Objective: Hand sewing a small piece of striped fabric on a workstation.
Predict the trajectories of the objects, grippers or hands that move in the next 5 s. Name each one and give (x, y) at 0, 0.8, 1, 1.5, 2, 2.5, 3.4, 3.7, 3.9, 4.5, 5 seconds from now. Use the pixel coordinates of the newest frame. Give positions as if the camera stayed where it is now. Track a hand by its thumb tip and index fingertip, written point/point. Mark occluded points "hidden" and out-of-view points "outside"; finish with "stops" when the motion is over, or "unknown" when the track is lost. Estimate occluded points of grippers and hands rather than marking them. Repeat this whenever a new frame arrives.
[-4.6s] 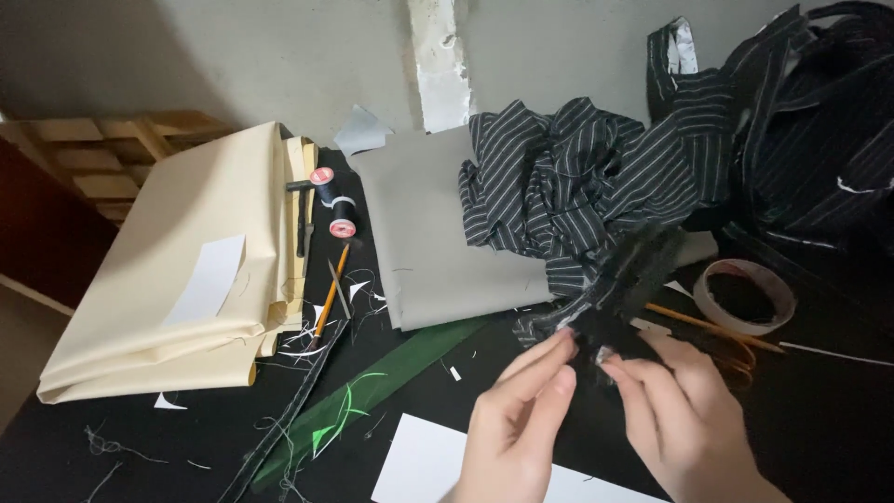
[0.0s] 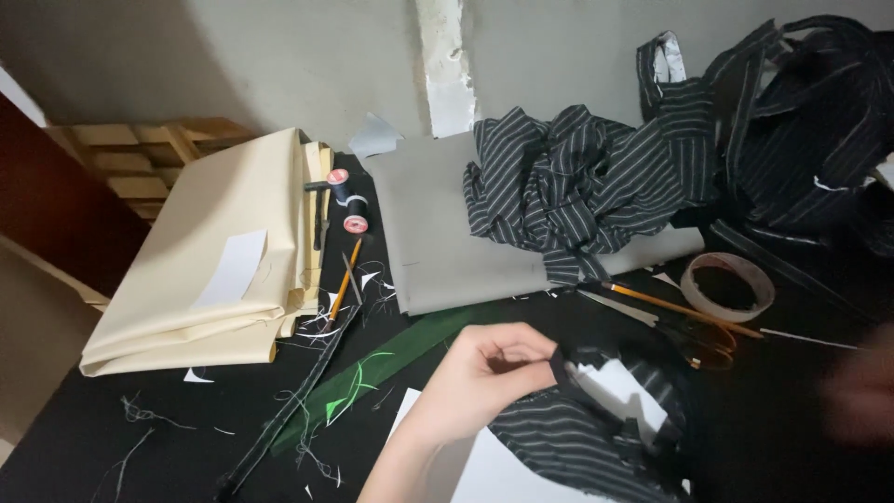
small black pinstriped fabric piece: (594, 426) (589, 405) (589, 404) (584, 392) (584, 391) (580, 399) (581, 404) (580, 404) (581, 404) (607, 397) (602, 387)
left hand: (564, 370)/(569, 366) (579, 378)/(555, 362) (575, 370)/(555, 365) (557, 359)/(557, 369) (556, 368)/(555, 381) (547, 372)/(552, 385) (557, 379)/(563, 384) (554, 378)/(561, 386) (559, 377)/(562, 386) (582, 391)/(584, 378) (601, 384)/(608, 395)
right hand: (759, 401)/(759, 419) (621, 379)/(646, 407) (622, 374)/(644, 398) (621, 373)/(644, 384) (605, 388)/(639, 402) (609, 400)/(641, 409) (612, 409)/(645, 419) (610, 406)/(645, 420) (610, 406)/(640, 417) (624, 386)/(647, 406) (651, 424)/(660, 435)

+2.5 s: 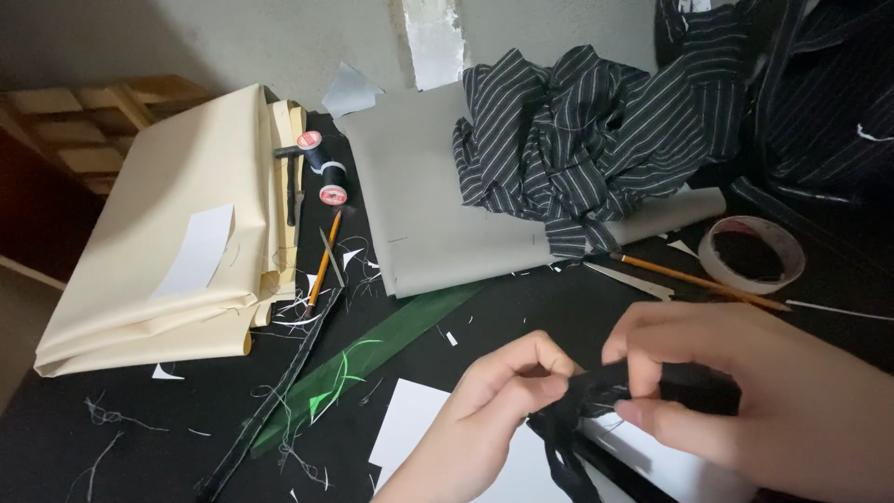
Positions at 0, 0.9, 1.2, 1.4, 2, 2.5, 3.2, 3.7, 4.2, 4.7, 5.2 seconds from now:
small black pinstriped fabric piece: (594, 412) (596, 417) (595, 417) (595, 417) (633, 424) (626, 409) (611, 408) (613, 393) (617, 371) (627, 374) (649, 393)
left hand: (554, 383)/(561, 398) (567, 390)/(575, 398) (564, 390)/(572, 401) (570, 390)/(574, 400) (605, 425)/(608, 409) (634, 426)/(642, 438) (632, 426)/(607, 358) (649, 422)/(627, 423) (639, 391)/(645, 433) (639, 394)/(647, 442) (653, 424)/(662, 461)
right hand: (627, 409)/(667, 421) (630, 418)/(670, 431) (629, 416)/(670, 433) (628, 415)/(665, 430) (652, 403)/(678, 425) (684, 446)/(694, 459) (757, 486)/(723, 495) (742, 472)/(691, 443) (736, 496)/(700, 414) (723, 500)/(695, 430) (757, 496)/(706, 449)

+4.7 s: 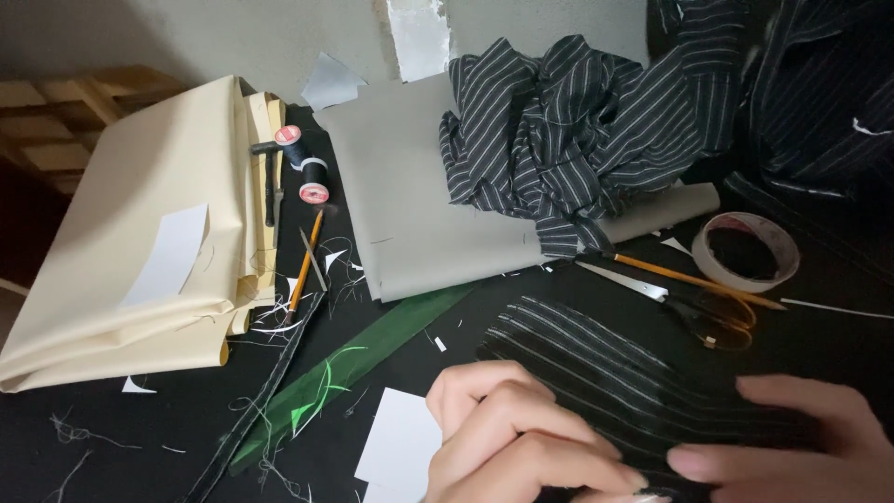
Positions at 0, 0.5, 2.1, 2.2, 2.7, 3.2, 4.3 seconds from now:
small black pinstriped fabric piece: (622, 391) (645, 410) (603, 416) (596, 410) (630, 460) (597, 406) (555, 373)
left hand: (641, 438)/(648, 485) (657, 478)/outside (646, 461)/(542, 448) (632, 438)/(529, 433) (618, 433)/(618, 417) (559, 362)/(560, 364) (525, 338)/(528, 346)
right hand: outside/(691, 443) outside/(702, 462) (639, 460)/(620, 441) (617, 429)/(607, 431) outside (644, 417)/(670, 409) (563, 372)/(582, 379)

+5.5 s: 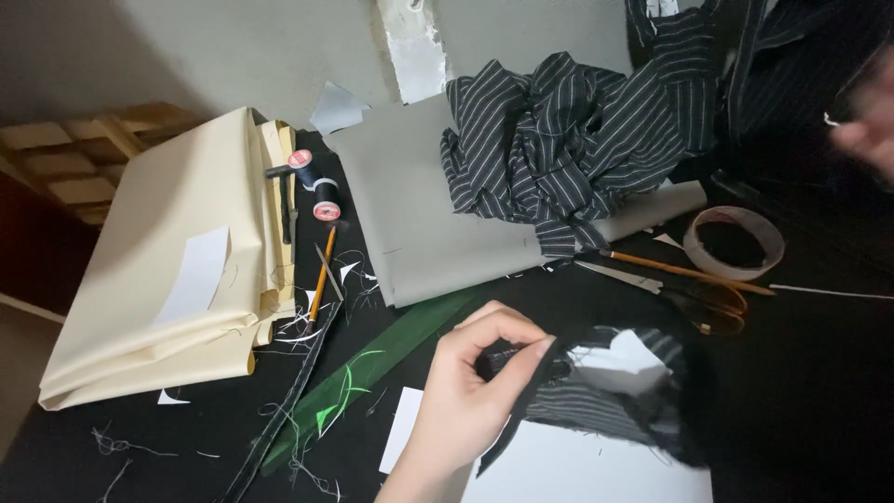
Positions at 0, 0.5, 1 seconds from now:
small black pinstriped fabric piece: (601, 398) (595, 422) (590, 433)
left hand: (550, 341)/(553, 352) (557, 354)/(564, 363) (556, 363)/(561, 368)

